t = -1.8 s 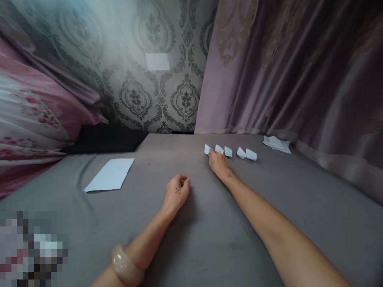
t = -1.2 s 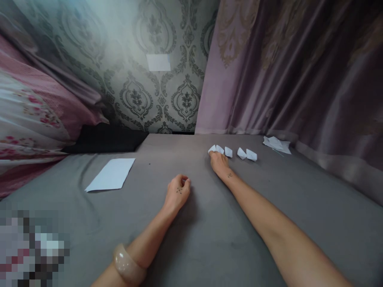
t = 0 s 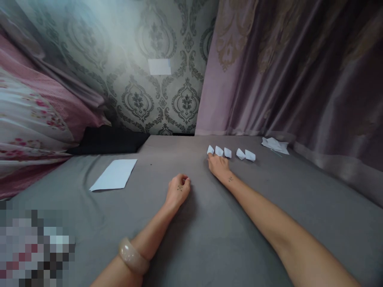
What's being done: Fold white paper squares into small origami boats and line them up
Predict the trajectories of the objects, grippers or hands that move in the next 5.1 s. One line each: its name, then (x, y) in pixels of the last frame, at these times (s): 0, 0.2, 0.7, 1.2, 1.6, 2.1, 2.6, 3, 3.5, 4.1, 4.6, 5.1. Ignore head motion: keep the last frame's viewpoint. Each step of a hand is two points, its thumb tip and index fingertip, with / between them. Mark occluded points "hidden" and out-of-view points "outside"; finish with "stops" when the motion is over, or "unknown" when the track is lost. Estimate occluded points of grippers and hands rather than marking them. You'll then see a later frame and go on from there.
left hand: (189, 179)/(189, 180) (188, 179)/(189, 181) (175, 183)/(177, 184) unknown
right hand: (210, 160)/(210, 156) (210, 180)/(210, 177) (210, 202)/(209, 196) (212, 202)/(209, 198) stops

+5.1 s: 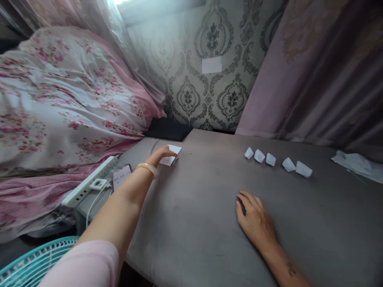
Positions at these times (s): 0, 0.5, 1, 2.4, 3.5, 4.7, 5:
white paper sheet: (170, 155) (170, 154) (166, 143) (235, 193) (236, 188) stops
left hand: (177, 156)/(170, 152) (176, 156)/(170, 151) (167, 146)/(167, 145) (217, 193)/(227, 190) (224, 194)/(225, 196) (223, 187)/(219, 192) (223, 186)/(218, 190)
right hand: (239, 202)/(236, 195) (239, 202)/(236, 195) (239, 202)/(237, 195) (246, 194)/(242, 192) (248, 205)/(242, 201) (246, 193)/(251, 203) (246, 193)/(251, 202)

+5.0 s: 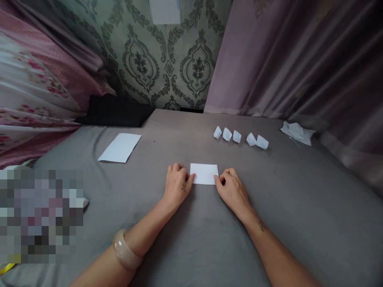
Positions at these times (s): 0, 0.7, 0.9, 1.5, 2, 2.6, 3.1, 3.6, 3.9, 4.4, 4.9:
white paper sheet: (204, 174) (205, 174) (205, 173) (202, 174) (205, 174) (205, 178) (208, 178) (207, 180) (204, 178) (204, 187) (203, 182)
left hand: (193, 174)/(188, 179) (201, 194)/(205, 182) (197, 196)/(202, 183) (186, 196)/(192, 190) (182, 191)/(188, 189) (183, 185)/(187, 181) (193, 187)/(204, 178) (194, 185)/(202, 181) (196, 187)/(202, 182) (195, 197)/(199, 195) (195, 183)/(194, 187)
right hand: (216, 176)/(221, 184) (204, 188)/(196, 173) (197, 188)/(193, 173) (212, 173)/(211, 166) (213, 168)/(212, 165) (217, 178)/(215, 172) (218, 184)/(217, 182) (212, 196)/(212, 173) (211, 191)/(203, 176) (212, 200)/(204, 195) (210, 183)/(212, 192)

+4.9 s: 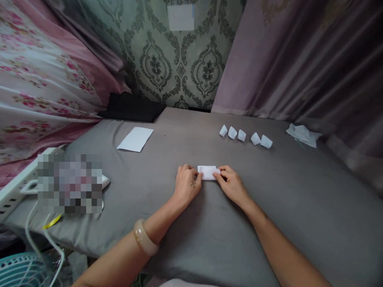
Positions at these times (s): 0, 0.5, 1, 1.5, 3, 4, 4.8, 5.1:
left hand: (201, 173)/(200, 177) (202, 171)/(199, 177) (201, 169)/(198, 177) (201, 168)/(197, 177) (202, 172)/(205, 175) (196, 177)/(205, 172) stops
right hand: (215, 173)/(216, 182) (213, 172)/(217, 178) (212, 170)/(217, 176) (212, 169)/(217, 175) (212, 182)/(205, 175) (203, 190)/(206, 177) (205, 176)/(213, 174) (210, 177)/(214, 175)

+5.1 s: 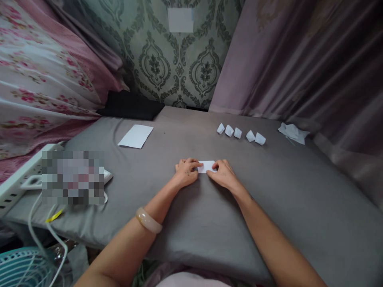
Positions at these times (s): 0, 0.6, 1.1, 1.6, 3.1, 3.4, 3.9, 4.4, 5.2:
white paper sheet: (206, 167) (208, 165) (203, 160) (200, 161) (198, 159) (198, 160) (198, 159) stops
left hand: (194, 172)/(203, 167) (201, 169)/(200, 168) (197, 168)/(203, 162) (190, 172)/(197, 164) (195, 166)/(195, 167) (195, 166)/(195, 167) (195, 166)/(194, 168) (194, 165)/(199, 164) (195, 165)/(201, 163)
right hand: (210, 171)/(213, 169) (211, 170)/(214, 156) (211, 166)/(204, 166) (210, 172)/(201, 170) (206, 163)/(208, 166) (206, 163)/(208, 166) (206, 162)/(208, 167) (206, 162)/(209, 167) (197, 177)/(196, 167)

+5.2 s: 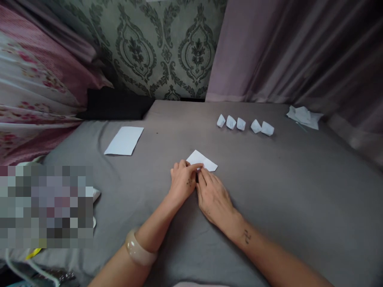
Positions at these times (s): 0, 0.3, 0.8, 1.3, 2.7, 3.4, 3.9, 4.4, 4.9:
white paper sheet: (200, 160) (200, 161) (198, 162) (201, 169) (209, 168) stops
left hand: (195, 169)/(201, 165) (193, 170)/(187, 157) (188, 165)/(188, 166) (201, 180)/(194, 170) (205, 174)/(205, 176) (205, 172)/(203, 175) (201, 168)/(199, 172) stops
right hand: (198, 185)/(196, 172) (197, 181)/(198, 167) (201, 176)/(200, 166) (210, 171)/(204, 168) (222, 184)/(208, 184) (225, 184)/(206, 181) (222, 184)/(207, 182) stops

